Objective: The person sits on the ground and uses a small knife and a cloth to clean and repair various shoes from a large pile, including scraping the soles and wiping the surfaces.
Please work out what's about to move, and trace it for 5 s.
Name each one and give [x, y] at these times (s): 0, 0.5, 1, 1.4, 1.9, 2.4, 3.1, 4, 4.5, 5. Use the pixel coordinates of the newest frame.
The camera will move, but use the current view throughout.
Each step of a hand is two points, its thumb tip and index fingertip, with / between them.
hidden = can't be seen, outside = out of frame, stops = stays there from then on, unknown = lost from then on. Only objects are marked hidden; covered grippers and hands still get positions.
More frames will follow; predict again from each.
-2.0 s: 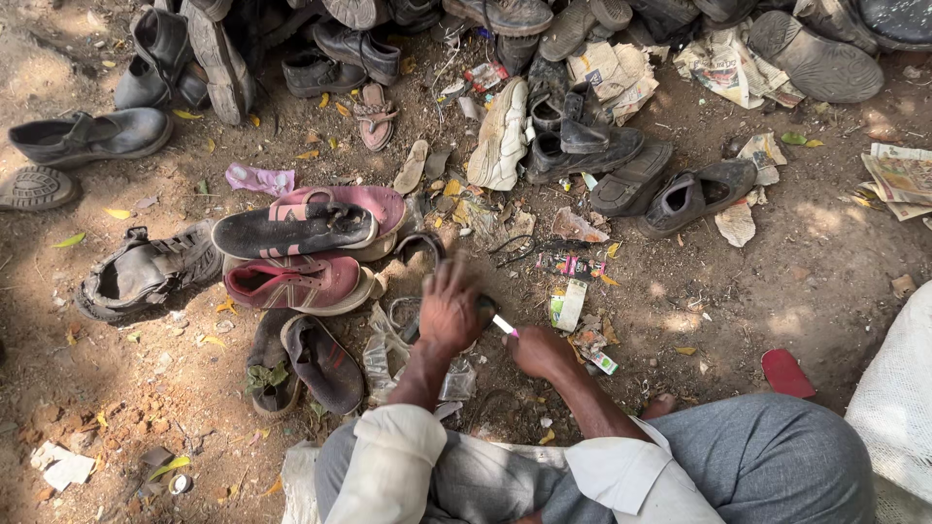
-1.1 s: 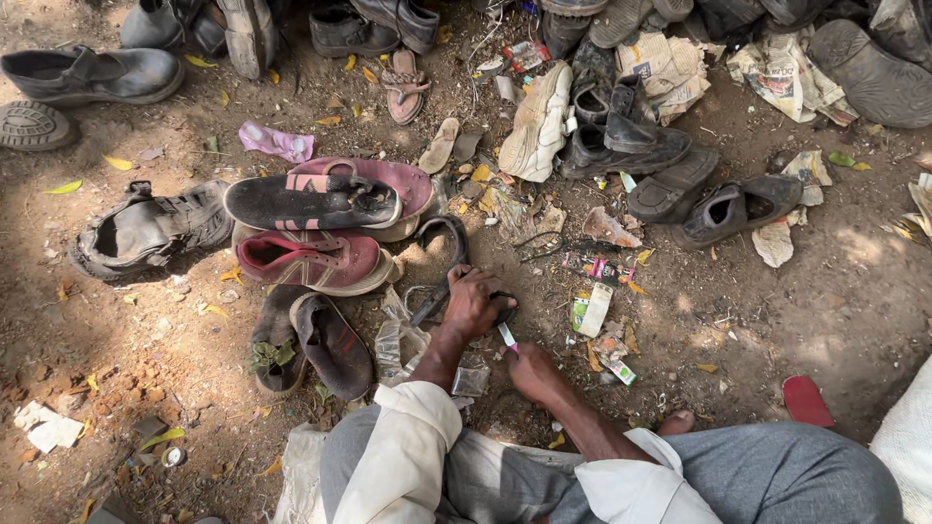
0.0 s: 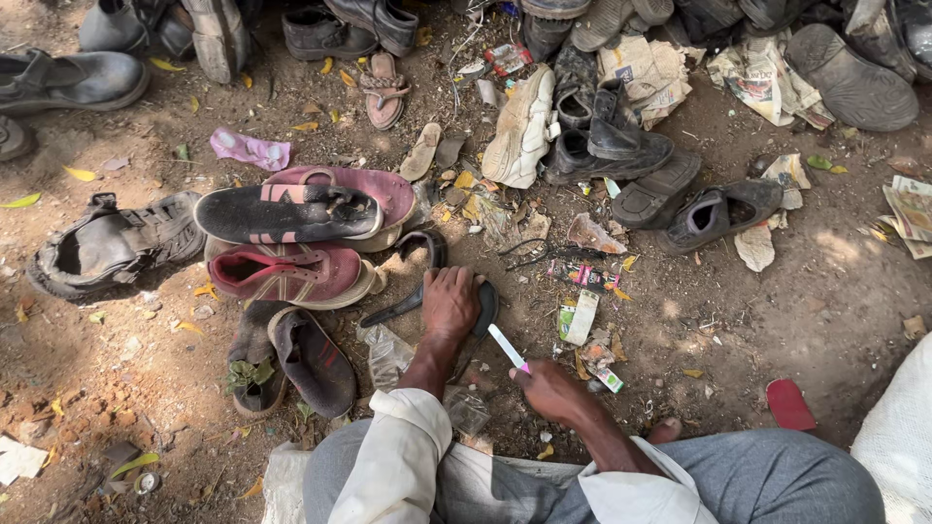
pink-handled knife: [517, 360] [477, 413] [575, 361] [526, 367] [547, 353] [674, 302] [615, 300] [653, 282] [588, 310] [626, 273]
black shoe upper strip: [419, 281] [421, 283] [355, 303] hidden hidden hidden hidden hidden hidden hidden
dark worn shoe sole: [479, 317] [459, 330] stops
crumpled clear plastic wrapper: [387, 355] [387, 355] [387, 355] [387, 355] [411, 408] [454, 220] [422, 231] [534, 232] hidden hidden
bunch of paper and wrapper scraps: [513, 227] [513, 227] [513, 227] [513, 227] [513, 227] [513, 227] [498, 224] [581, 263] [576, 264] [524, 249]
left hand: [480, 275]/[469, 281] [477, 269]/[469, 271] [334, 281]/[329, 278] [218, 502]/[166, 496] [418, 386]/[403, 341] [439, 243]/[425, 229] [474, 185]/[448, 168] [586, 248]/[547, 207] [597, 281]/[580, 251] [504, 239]/[503, 236]
right hand: [516, 374]/[528, 397] [475, 426]/[491, 436] [577, 385]/[589, 373] [530, 390]/[544, 384] [547, 379]/[559, 364] [666, 326]/[678, 322] [618, 315]/[619, 321] [645, 311]/[661, 285] [574, 298]/[564, 286] [602, 283]/[608, 262]

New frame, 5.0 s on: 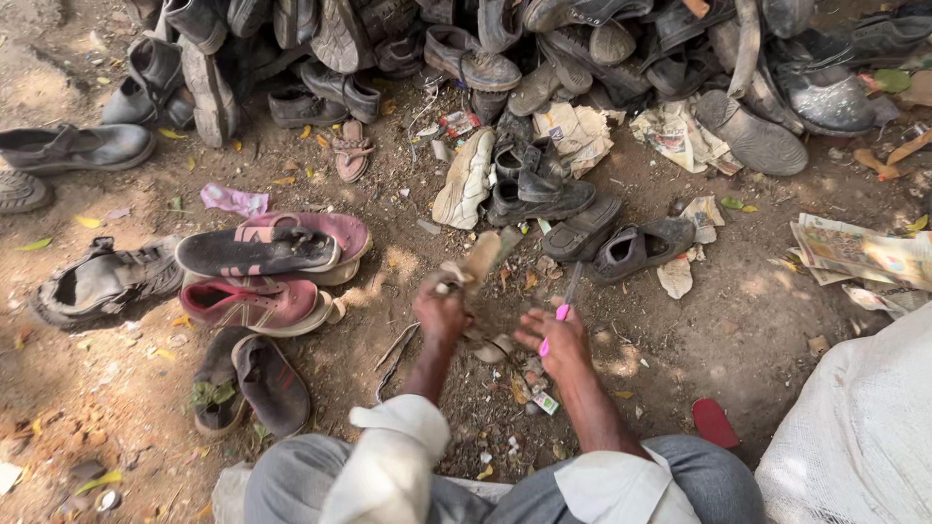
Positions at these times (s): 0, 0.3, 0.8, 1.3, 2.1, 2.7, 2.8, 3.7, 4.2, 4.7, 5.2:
pink-handled knife: [564, 306] [565, 297] [575, 301] [602, 312] [601, 290] [591, 290] [596, 287] [552, 316] [531, 307] [529, 306] [498, 354]
dark worn shoe sole: [413, 357] [413, 357] [413, 357] [413, 357] [413, 357] [413, 357] [413, 357] [413, 357] [395, 349] outside hidden
bunch of paper and wrapper scraps: [473, 284] [138, 356] hidden hidden hidden hidden hidden hidden hidden hidden hidden
left hand: [457, 276]/[456, 273] [180, 388]/[172, 369] [304, 464]/[289, 469] [467, 385]/[458, 398] [522, 254]/[486, 220] [522, 279]/[514, 267] [470, 269]/[471, 266] [389, 392]/[362, 371] [369, 342]/[385, 350] outside [438, 265]/[426, 245]
right hand: [540, 314]/[550, 296] [541, 311]/[555, 290] [556, 330]/[565, 293] [587, 341]/[587, 302] [593, 322]/[590, 279] [584, 324]/[582, 283] [586, 321]/[585, 281] [542, 348]/[542, 310] [526, 338]/[527, 297] [528, 339]/[524, 298] [526, 373]/[508, 360]

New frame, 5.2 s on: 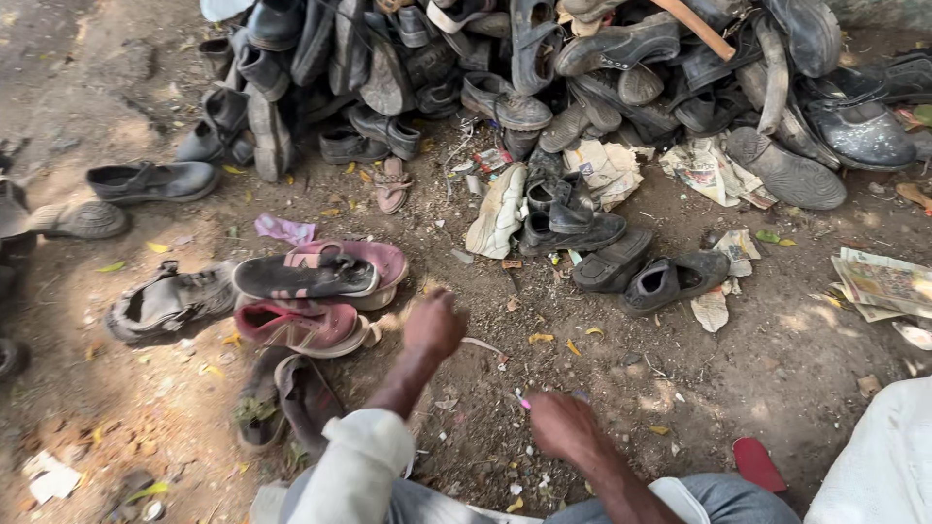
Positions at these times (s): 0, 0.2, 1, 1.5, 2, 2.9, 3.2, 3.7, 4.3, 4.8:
pink-handled knife: [521, 400] [517, 413] [527, 410] [523, 390] [486, 386] [486, 384] [482, 380] [482, 376] [486, 378] [500, 400]
white sneaker: [498, 213] [513, 209] [464, 342] [454, 347] [458, 343] [466, 351] stops
left hand: [463, 310]/[452, 291] [525, 269]/[504, 231] [442, 361]/[417, 347] [446, 382]/[439, 373] [459, 376]/[453, 377] [459, 378]/[458, 385] [463, 380]/[458, 384] [466, 382]/[462, 376] [470, 374]/[466, 369] [467, 371]/[464, 373]
right hand: [550, 420]/[532, 407] [551, 429]/[528, 407] [559, 427]/[555, 435] [536, 412]/[540, 406] [498, 399]/[504, 395] [494, 395]/[499, 389] [492, 393]/[499, 390] [496, 394]/[505, 389] [494, 402]/[503, 397] [506, 421]/[515, 426]

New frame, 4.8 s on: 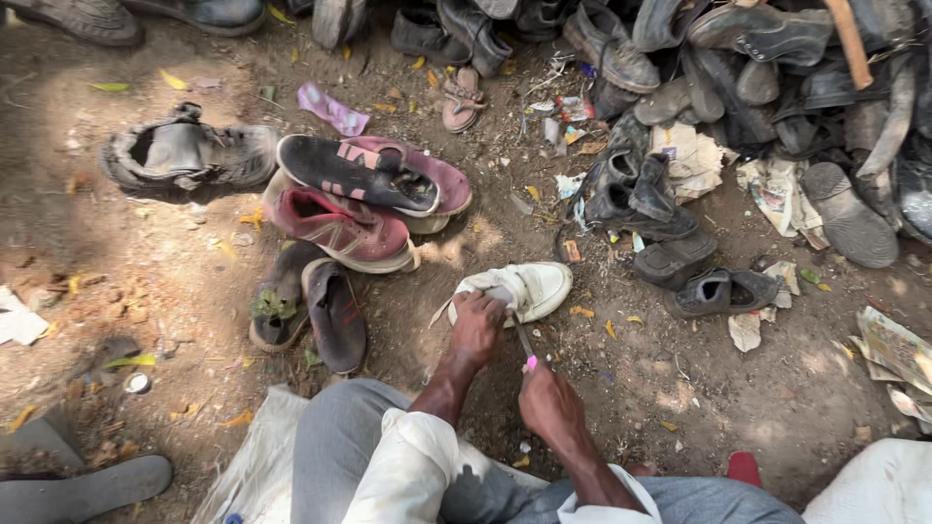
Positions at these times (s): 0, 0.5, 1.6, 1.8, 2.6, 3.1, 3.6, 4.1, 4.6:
pink-handled knife: [527, 351] [522, 326] [522, 354] [515, 332] [500, 369] [514, 358] [516, 359] [520, 361] [512, 359]
left hand: [506, 316]/[503, 316] [512, 322]/[506, 322] [515, 298]/[514, 298] [518, 301]/[512, 309] [513, 296]/[511, 302] [501, 342]/[503, 329] [512, 338]/[503, 339] [518, 328]/[506, 335] [519, 326]/[515, 325]
right hand: [530, 373]/[535, 379] [529, 344]/[532, 347] [520, 365]/[523, 365] [511, 339]/[509, 354] [490, 374]/[483, 390] [521, 370]/[515, 387] [518, 351]/[507, 362] [520, 369]/[518, 390] [507, 361]/[502, 380]

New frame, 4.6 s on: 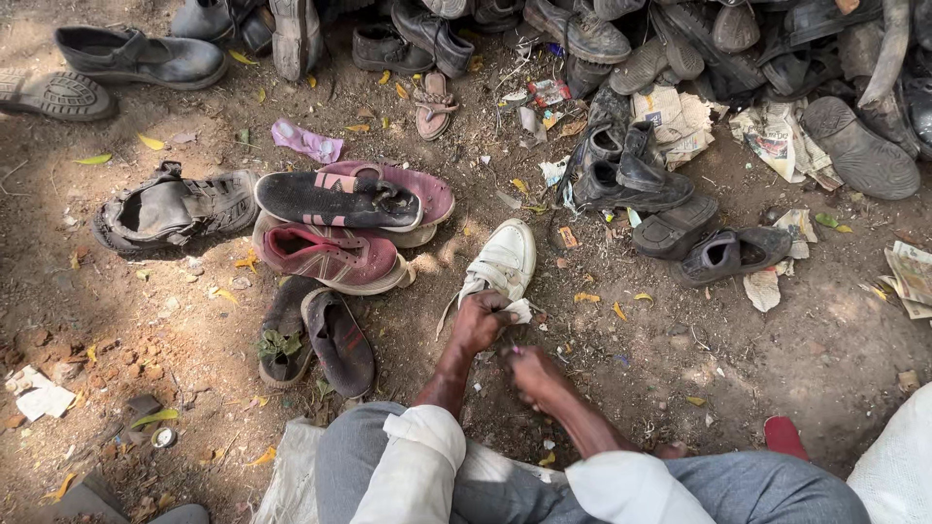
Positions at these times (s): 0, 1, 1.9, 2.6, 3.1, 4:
pink-handled knife: [514, 348] [507, 363] [505, 346] [492, 360] [498, 360] [508, 359]
white sneaker: [497, 275] [487, 270] [473, 271] [474, 273] stops
left hand: [516, 315]/[513, 314] [518, 301]/[513, 302] [517, 322]/[509, 324] [518, 314]/[516, 314] [517, 337]/[512, 316] [525, 303]/[518, 299]
right hand: [508, 351]/[507, 371] [500, 361]/[500, 386] [503, 356]/[493, 367] [489, 366]/[480, 386] [509, 345]/[507, 358] [498, 366]/[494, 386]

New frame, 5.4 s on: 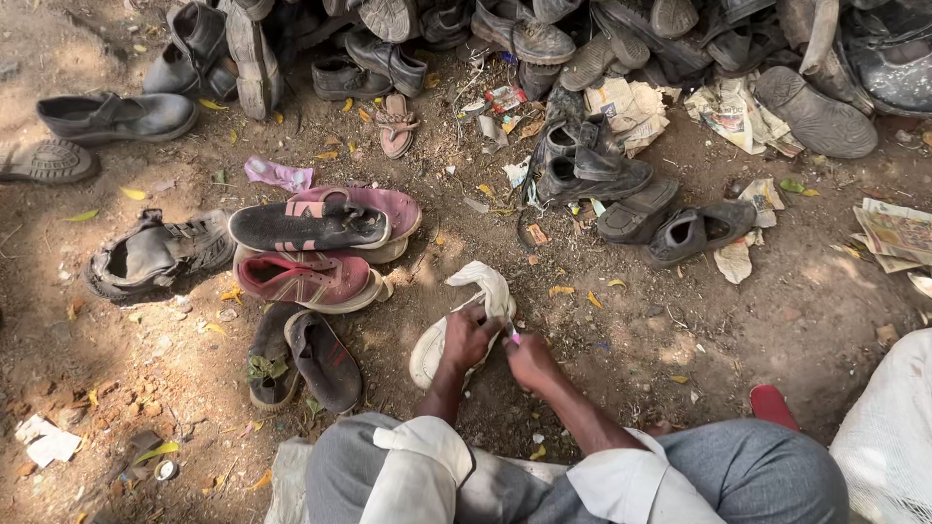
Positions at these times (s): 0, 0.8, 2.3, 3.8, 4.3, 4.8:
pink-handled knife: [513, 332] [505, 348] [510, 375] [505, 379] [505, 365] [500, 393]
white sneaker: [459, 329] [465, 317] [476, 314] [473, 308] [472, 293] [471, 292]
left hand: [500, 318]/[499, 322] [492, 307]/[494, 304] [498, 306]/[477, 306] [465, 284]/[457, 294] [502, 335]/[462, 290] [485, 330]/[457, 292]
right hand: [509, 343]/[508, 354] [501, 368]/[495, 365] [504, 374]/[499, 374] [506, 389]/[499, 404] [506, 373]/[508, 394] [499, 399]/[508, 422]

